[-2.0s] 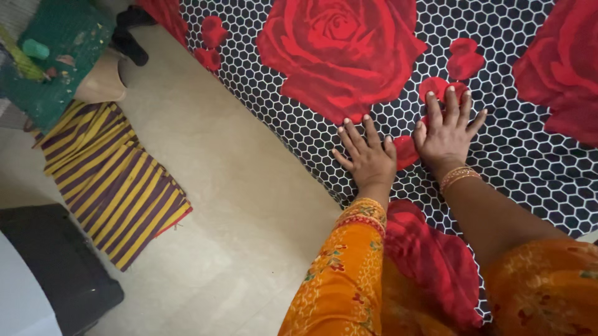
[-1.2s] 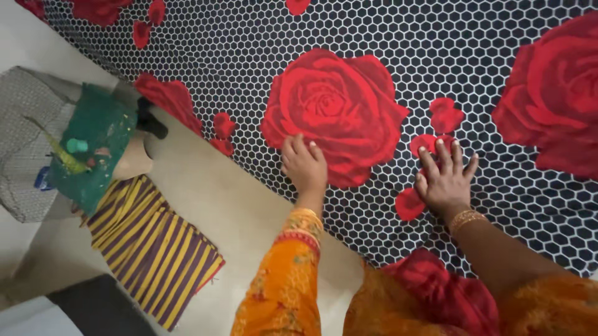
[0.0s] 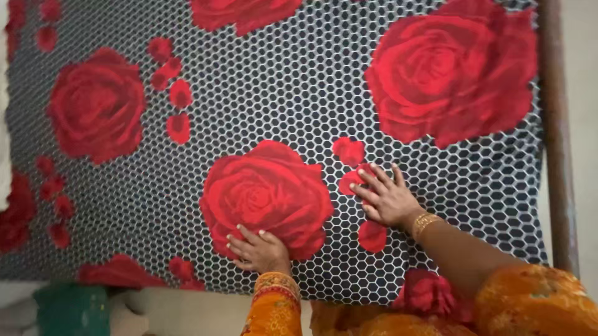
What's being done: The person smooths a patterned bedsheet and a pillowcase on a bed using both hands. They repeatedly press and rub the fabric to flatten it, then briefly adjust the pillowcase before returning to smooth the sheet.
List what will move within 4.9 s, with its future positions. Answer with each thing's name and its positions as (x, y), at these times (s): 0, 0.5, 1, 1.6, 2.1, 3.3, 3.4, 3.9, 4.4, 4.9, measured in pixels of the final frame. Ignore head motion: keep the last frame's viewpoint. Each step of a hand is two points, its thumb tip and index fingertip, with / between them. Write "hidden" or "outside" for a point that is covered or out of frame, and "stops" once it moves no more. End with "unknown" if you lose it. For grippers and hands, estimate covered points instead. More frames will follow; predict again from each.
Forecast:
left hand: (262, 231)/(238, 225) (261, 230)/(237, 222) (269, 227)/(249, 206) (348, 210)/(352, 185) (352, 151)/(348, 125) (349, 152)/(345, 129) (349, 153)/(347, 129) (348, 154)/(346, 129) (295, 266)/(294, 238) (293, 282)/(296, 247)
right hand: (366, 207)/(354, 184) (336, 197)/(339, 176) (429, 241)/(447, 218) (462, 200)/(482, 179) (459, 165)/(475, 142) (514, 220)/(547, 206) (515, 221)/(546, 206) (513, 233)/(543, 220) (467, 284)/(493, 268) (325, 264)/(323, 233)

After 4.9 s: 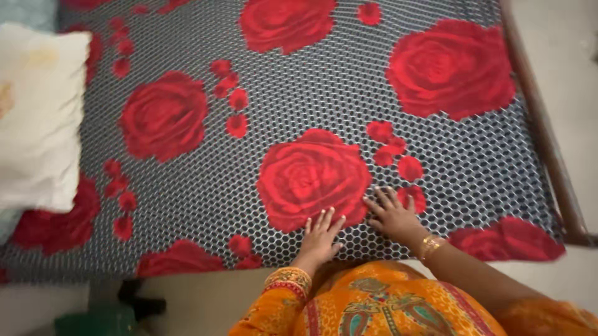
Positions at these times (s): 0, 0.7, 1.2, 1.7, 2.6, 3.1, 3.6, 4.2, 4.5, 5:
left hand: (342, 246)/(342, 214) (289, 251)/(280, 218) (285, 249)/(280, 217) (287, 244)/(287, 217) (193, 254)/(186, 224) (183, 252)/(183, 224) (192, 239)/(203, 225) (175, 241)/(186, 224) (171, 233)/(179, 221) (132, 194)/(131, 178)
right hand: (370, 224)/(365, 199) (372, 220)/(368, 194) (371, 219)/(367, 194) (343, 192)/(345, 181) (293, 219)/(294, 186) (294, 217)/(298, 187) (258, 217)/(271, 185) (254, 212)/(264, 193) (251, 210)/(258, 198) (122, 194)/(116, 177)

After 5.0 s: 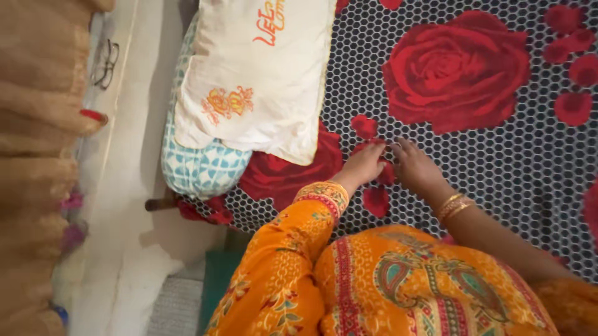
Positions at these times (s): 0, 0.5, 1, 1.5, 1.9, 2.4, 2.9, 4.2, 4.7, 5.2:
white pillow with embroidered Welcome pillowcase: (262, 56) (262, 56) (262, 56) (262, 56) (262, 56) (296, 72) (306, 74) (315, 81) stops
left hand: (385, 164)/(384, 143) (276, 83)/(271, 49) (245, 69)/(203, 48) (254, 75)/(236, 73) (262, 74)/(244, 61) (270, 87)/(233, 80) (276, 95)/(261, 92) (302, 79)/(293, 57) (299, 75)/(292, 55) (301, 89)/(293, 69)
right hand: (398, 166)/(395, 144) (371, 169)/(358, 158) (301, 93)/(320, 91) (334, 112)/(332, 115) (327, 106)/(332, 100) (338, 114)/(350, 104) (345, 85)/(353, 73) (319, 4)/outside (354, 33)/(369, 15) (365, 141)/(377, 134)

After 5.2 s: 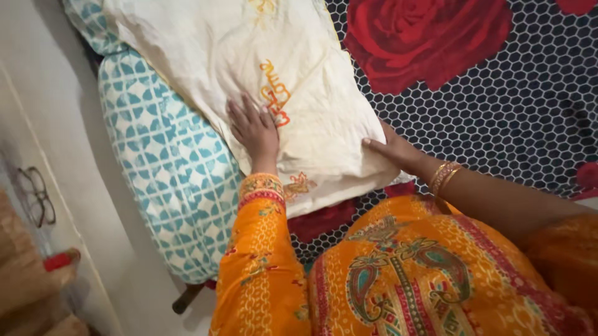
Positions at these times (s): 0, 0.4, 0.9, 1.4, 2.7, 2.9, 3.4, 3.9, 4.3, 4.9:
white pillow with embroidered Welcome pillowcase: (276, 89) (286, 94) (285, 98) (294, 93) (293, 100) (296, 104) (309, 111) (302, 105) (304, 102) (300, 107)
left hand: (263, 111)/(242, 94) (332, 146)/(310, 124) (319, 157)/(302, 133) (279, 163)/(271, 170) (305, 176)/(288, 170) (302, 177)/(287, 176) (309, 183)/(278, 172) (344, 130)/(327, 105) (316, 165)/(284, 162) (321, 197)/(321, 193)
right hand: (363, 141)/(368, 121) (388, 132)/(386, 129) (338, 154)/(330, 124) (385, 94)/(388, 91) (371, 92)/(377, 73) (372, 113)/(384, 85) (382, 124)/(384, 96) (375, 181)/(364, 151) (429, 129)/(429, 113) (424, 148)/(422, 136)

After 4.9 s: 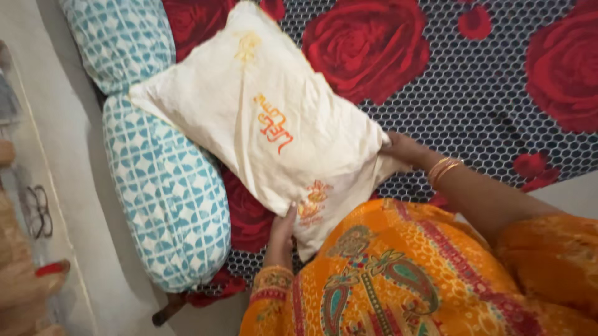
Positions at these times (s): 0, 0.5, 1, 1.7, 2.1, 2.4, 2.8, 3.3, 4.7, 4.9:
white pillow with embroidered Welcome pillowcase: (271, 126) (277, 127) (277, 126) (264, 114) (267, 119) (264, 120) (263, 121) (263, 116) (270, 124) (268, 118)
left hand: (293, 203)/(295, 203) (305, 230)/(296, 211) (306, 231)/(301, 216) (265, 200)/(264, 196) (259, 202)/(272, 194) (277, 197)/(267, 193) (282, 173)/(258, 156) (296, 151)/(288, 135) (290, 207)/(278, 206) (279, 201)/(284, 197)
right hand: (378, 152)/(378, 143) (393, 138)/(389, 136) (402, 143)/(392, 133) (371, 130)/(364, 118) (377, 116)/(369, 127) (359, 133)/(367, 119) (329, 122)/(318, 101) (304, 136)/(301, 125) (370, 127)/(370, 128) (366, 123)/(363, 116)

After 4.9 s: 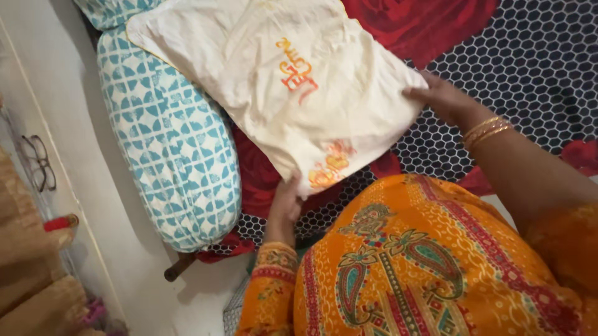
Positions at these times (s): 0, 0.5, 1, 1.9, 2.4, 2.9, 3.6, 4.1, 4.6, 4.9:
white pillow with embroidered Welcome pillowcase: (290, 75) (305, 87) (298, 86) (296, 81) (297, 80) (290, 88) (279, 83) (263, 65) (179, 34) (190, 39)
left hand: (295, 169)/(300, 163) (318, 189)/(324, 188) (300, 199)/(298, 188) (306, 193)/(299, 186) (284, 178)/(294, 172) (279, 175)/(273, 170) (286, 118)/(242, 124) (250, 82)/(212, 55) (128, 40)/(66, 9) (196, 82)/(165, 63)
right hand: (405, 91)/(401, 80) (438, 94)/(441, 90) (432, 116)/(438, 103) (423, 115)/(421, 114) (417, 103)/(416, 94) (388, 122)/(387, 107) (307, 84)/(306, 45) (303, 32)/outside (223, 3)/outside (325, 81)/(316, 47)

